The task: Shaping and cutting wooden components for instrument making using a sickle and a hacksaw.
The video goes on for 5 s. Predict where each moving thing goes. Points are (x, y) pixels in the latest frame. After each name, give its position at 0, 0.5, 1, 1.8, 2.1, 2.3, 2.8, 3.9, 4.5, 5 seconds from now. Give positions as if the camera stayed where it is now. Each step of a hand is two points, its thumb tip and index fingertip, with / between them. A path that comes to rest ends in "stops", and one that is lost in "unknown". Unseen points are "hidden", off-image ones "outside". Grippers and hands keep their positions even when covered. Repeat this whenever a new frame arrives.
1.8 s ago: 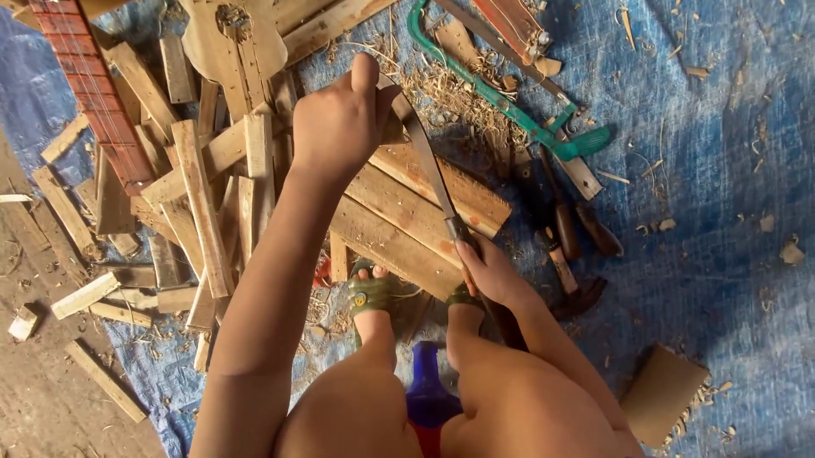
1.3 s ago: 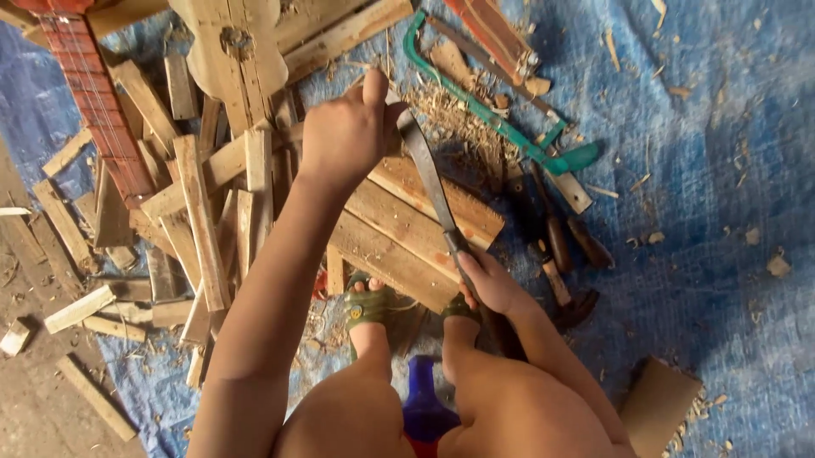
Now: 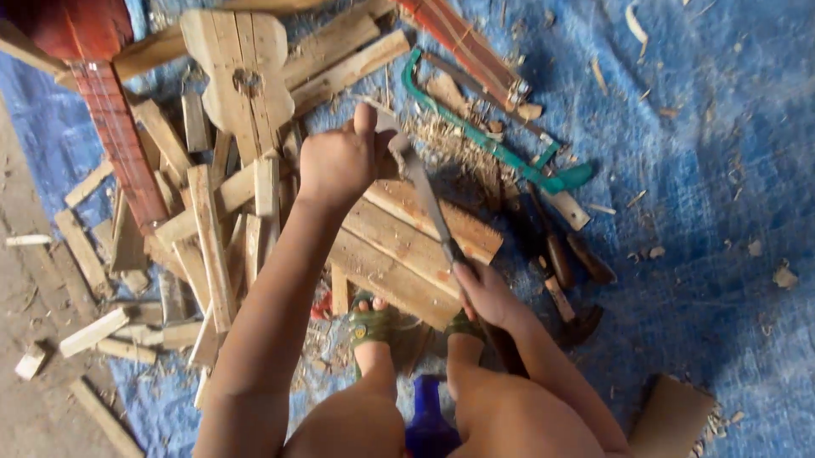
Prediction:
left hand: (387, 139)/(363, 123) (385, 136)/(358, 123) (375, 131)/(347, 116) (373, 121)/(347, 123) (374, 114)/(348, 116) (376, 118)/(349, 118) (375, 117)/(347, 120) (390, 104)/(364, 110) (378, 118)/(354, 108) (378, 139)/(359, 115)
right hand: (458, 266)/(456, 268) (456, 265)/(452, 277) (453, 269)/(462, 265) (453, 275)/(451, 282) (452, 267)/(453, 282) (454, 270)/(451, 286) (453, 269)/(455, 284) (456, 268)/(451, 282) (456, 267)/(460, 261) (456, 271)/(453, 276)

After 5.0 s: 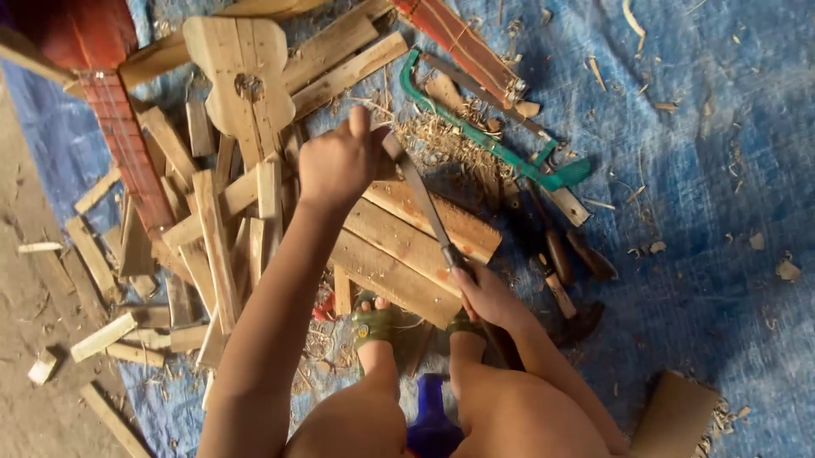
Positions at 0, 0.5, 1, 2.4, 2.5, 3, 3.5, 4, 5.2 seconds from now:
tapered wooden slat: (385, 160) (378, 167) (376, 165) (379, 156) (377, 163) (379, 161) (374, 161) (371, 168) (360, 239)
left hand: (377, 142)/(358, 119) (379, 134)/(354, 126) (374, 134)/(351, 126) (378, 115)/(349, 117) (373, 123)/(348, 127) (374, 122)/(351, 126) (371, 130)/(348, 128) (362, 135)/(341, 136) (331, 280)/(322, 266)
right hand: (456, 270)/(454, 276) (452, 279)/(451, 290) (455, 276)/(455, 286) (455, 269)/(446, 269) (451, 275)/(453, 295) (461, 273)/(457, 286) (460, 279)/(462, 298) (461, 280)/(465, 285) (452, 274)/(461, 281)

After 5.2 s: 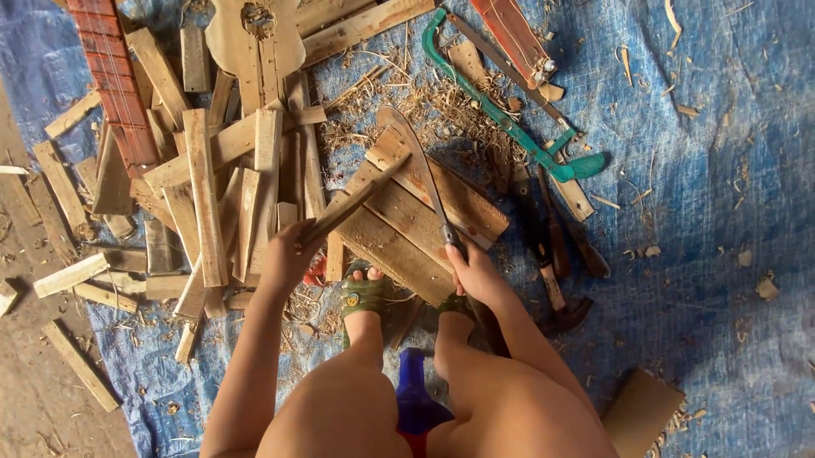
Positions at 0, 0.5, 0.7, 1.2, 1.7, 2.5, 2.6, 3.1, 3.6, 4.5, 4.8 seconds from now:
tapered wooden slat: (355, 200) (364, 204) (363, 218) (258, 207) (226, 229) (208, 217) stops
left hand: (322, 239)/(314, 223) (336, 251)/(329, 255) (339, 262)/(337, 261) (252, 247)/(256, 245) (198, 270)/(184, 277) (282, 254)/(271, 249) (268, 247)/(262, 248) (273, 245)/(250, 241) (287, 254)/(253, 241) (310, 185)/(307, 181) (301, 185)/(293, 181)
right hand: (449, 246)/(454, 254) (458, 244)/(458, 258) (461, 241)/(460, 257) (461, 238)/(460, 256) (465, 233)/(462, 250) stops

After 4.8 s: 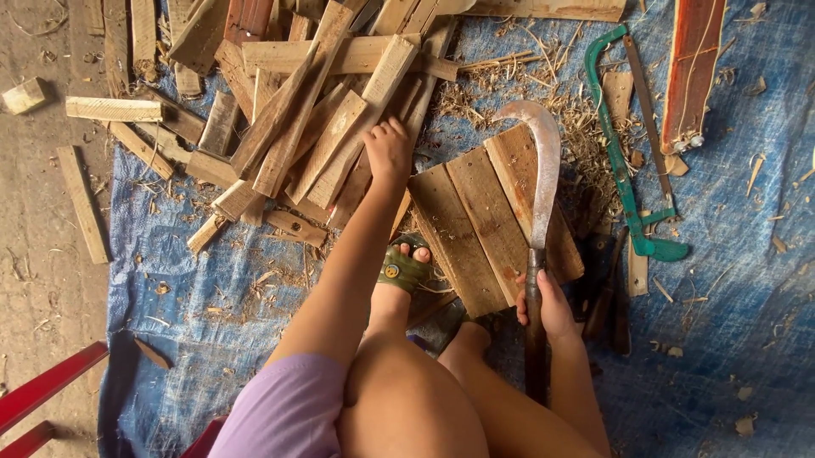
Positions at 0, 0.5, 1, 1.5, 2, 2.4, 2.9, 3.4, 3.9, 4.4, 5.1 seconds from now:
curved sickle with dark handle: (537, 243) (536, 241) (539, 242) (539, 242) (538, 245) (542, 252) (575, 273) (555, 273) (570, 272) (571, 262) (580, 254)
short flat rectangular wooden slat: (399, 112) (397, 109) (410, 126) (418, 127) (454, 150) (485, 161) (528, 192) stops
left hand: (396, 133)/(390, 124) (396, 132)/(388, 98) (407, 141)/(399, 117) (412, 142)/(408, 130) (440, 162)/(439, 156) (472, 179)/(470, 164) (519, 200)/(521, 189) (510, 201)/(513, 193) stops
right hand: (542, 271)/(520, 281) (538, 269)/(517, 280) (542, 268)/(520, 280) (544, 269)/(521, 280) (544, 272)/(520, 283) (542, 280)/(527, 287) (566, 298)/(558, 312) (552, 298)/(550, 312) (563, 298)/(553, 310) (570, 287)/(567, 309) (571, 276)/(553, 290)

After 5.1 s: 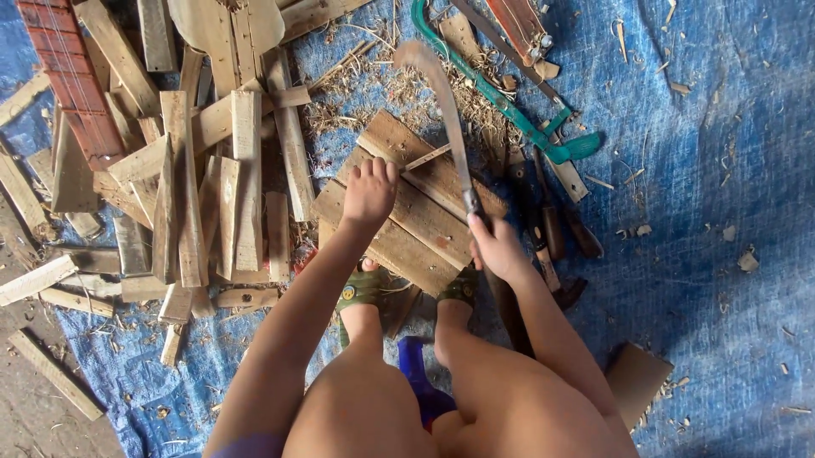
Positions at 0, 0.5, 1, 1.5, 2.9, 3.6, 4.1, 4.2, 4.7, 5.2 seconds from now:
curved sickle with dark handle: (470, 193) (463, 198) (492, 184) (470, 196) (496, 171) (462, 187) (464, 185) (461, 186) (493, 182) (467, 194)
right hand: (472, 217)/(469, 236) (465, 223)/(480, 244) (482, 214)/(504, 212) (471, 219)/(475, 239) (490, 207)/(491, 221) (475, 203)/(464, 233) (467, 209)/(479, 229) (462, 209)/(472, 233) (484, 213)/(501, 209) (476, 212)/(467, 240)

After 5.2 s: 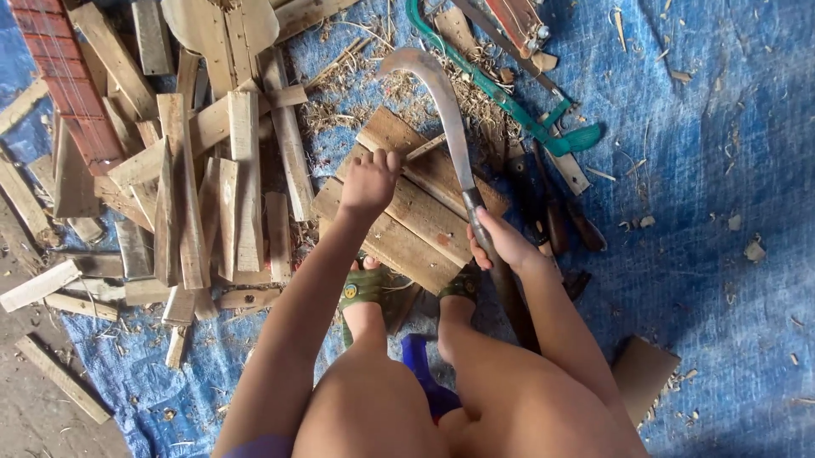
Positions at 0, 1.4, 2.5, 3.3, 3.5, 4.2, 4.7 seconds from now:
curved sickle with dark handle: (469, 190) (506, 169) (510, 158) (473, 185) (527, 167) (468, 192) (504, 171)
right hand: (477, 207)/(469, 236) (494, 204)/(514, 193) (501, 196)/(509, 193) (474, 213)/(470, 235) (513, 202)/(512, 214) (484, 209)/(468, 240) (495, 202)/(499, 213)

